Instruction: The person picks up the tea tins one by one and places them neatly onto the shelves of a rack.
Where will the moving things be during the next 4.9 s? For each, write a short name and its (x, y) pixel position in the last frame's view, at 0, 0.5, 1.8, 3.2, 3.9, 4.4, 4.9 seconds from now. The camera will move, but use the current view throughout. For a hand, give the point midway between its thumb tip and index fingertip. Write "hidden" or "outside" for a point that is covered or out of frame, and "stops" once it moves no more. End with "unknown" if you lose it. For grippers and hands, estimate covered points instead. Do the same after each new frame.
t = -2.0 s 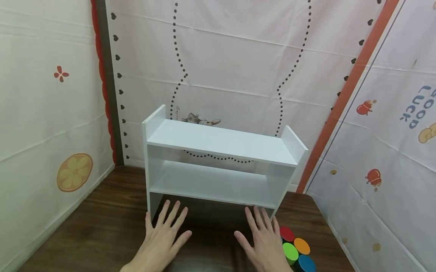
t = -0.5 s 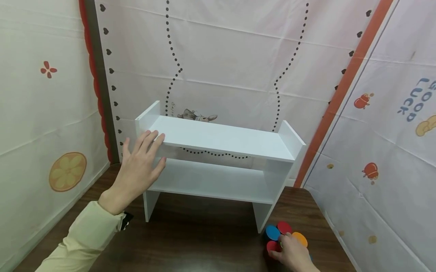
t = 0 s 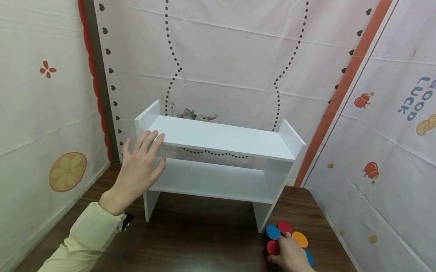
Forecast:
red round tea tin: (272, 249) (269, 250) (245, 226) (220, 180) (207, 144) (199, 132) (200, 132)
right hand: (270, 256) (266, 255) (239, 228) (216, 182) (203, 145) (195, 131) (195, 132)

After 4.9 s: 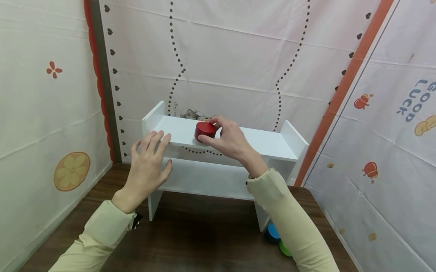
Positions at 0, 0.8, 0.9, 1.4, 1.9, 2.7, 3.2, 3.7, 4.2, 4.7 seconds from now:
blue round tea tin: (307, 255) (307, 255) (307, 255) (307, 255) (307, 255) (305, 254) (306, 256) (307, 255) (304, 240) (290, 219)
right hand: (201, 132) (212, 128) (218, 132) (256, 171) (284, 206) (302, 251) (302, 259) (303, 258) (301, 240) (286, 220)

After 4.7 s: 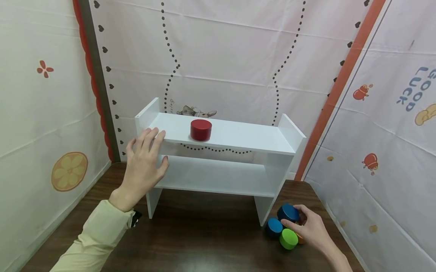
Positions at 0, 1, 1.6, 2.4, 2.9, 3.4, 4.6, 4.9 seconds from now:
blue round tea tin: (288, 215) (265, 187) (250, 169) (236, 134) (234, 130) stops
right hand: (284, 215) (261, 189) (246, 171) (233, 135) (231, 132) (230, 133) (276, 175) (280, 199)

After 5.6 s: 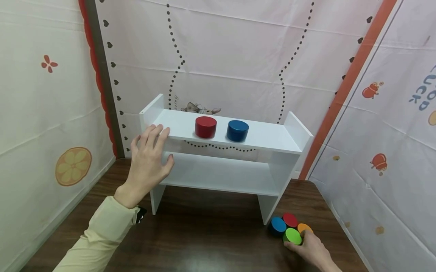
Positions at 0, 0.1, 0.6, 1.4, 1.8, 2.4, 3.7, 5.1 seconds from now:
green round tea tin: (292, 238) (292, 238) (291, 238) (284, 234) (278, 221) (272, 198) (267, 139) (270, 135)
right hand: (290, 244) (290, 244) (289, 243) (281, 239) (274, 225) (268, 201) (265, 142) (267, 135)

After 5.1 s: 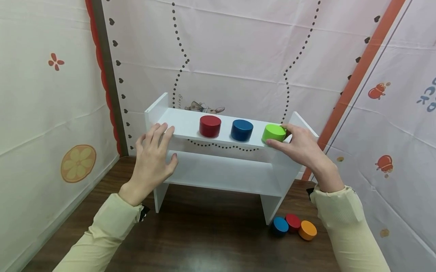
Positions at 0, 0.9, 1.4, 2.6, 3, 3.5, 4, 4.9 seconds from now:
blue round tea tin: (280, 227) (280, 227) (280, 227) (279, 225) (279, 225) (280, 230) (271, 226) (238, 200)
left hand: (171, 142) (170, 142) (165, 162) (173, 184) stops
right hand: (271, 135) (291, 175) (283, 216) (278, 229) (276, 228) (277, 232) (266, 228) (234, 201)

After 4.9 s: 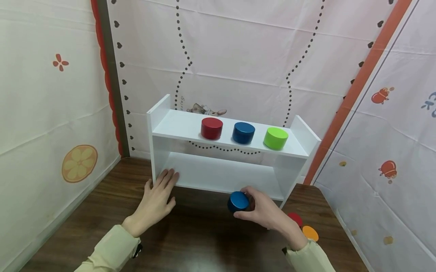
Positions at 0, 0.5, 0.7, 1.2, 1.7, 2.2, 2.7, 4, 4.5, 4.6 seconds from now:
blue round tea tin: (238, 202) (224, 185) (219, 180) (211, 175) (208, 176) stops
right hand: (234, 204) (221, 186) (216, 181) (207, 176) (204, 176) (210, 179) (241, 202) (308, 239) (302, 240) (300, 240)

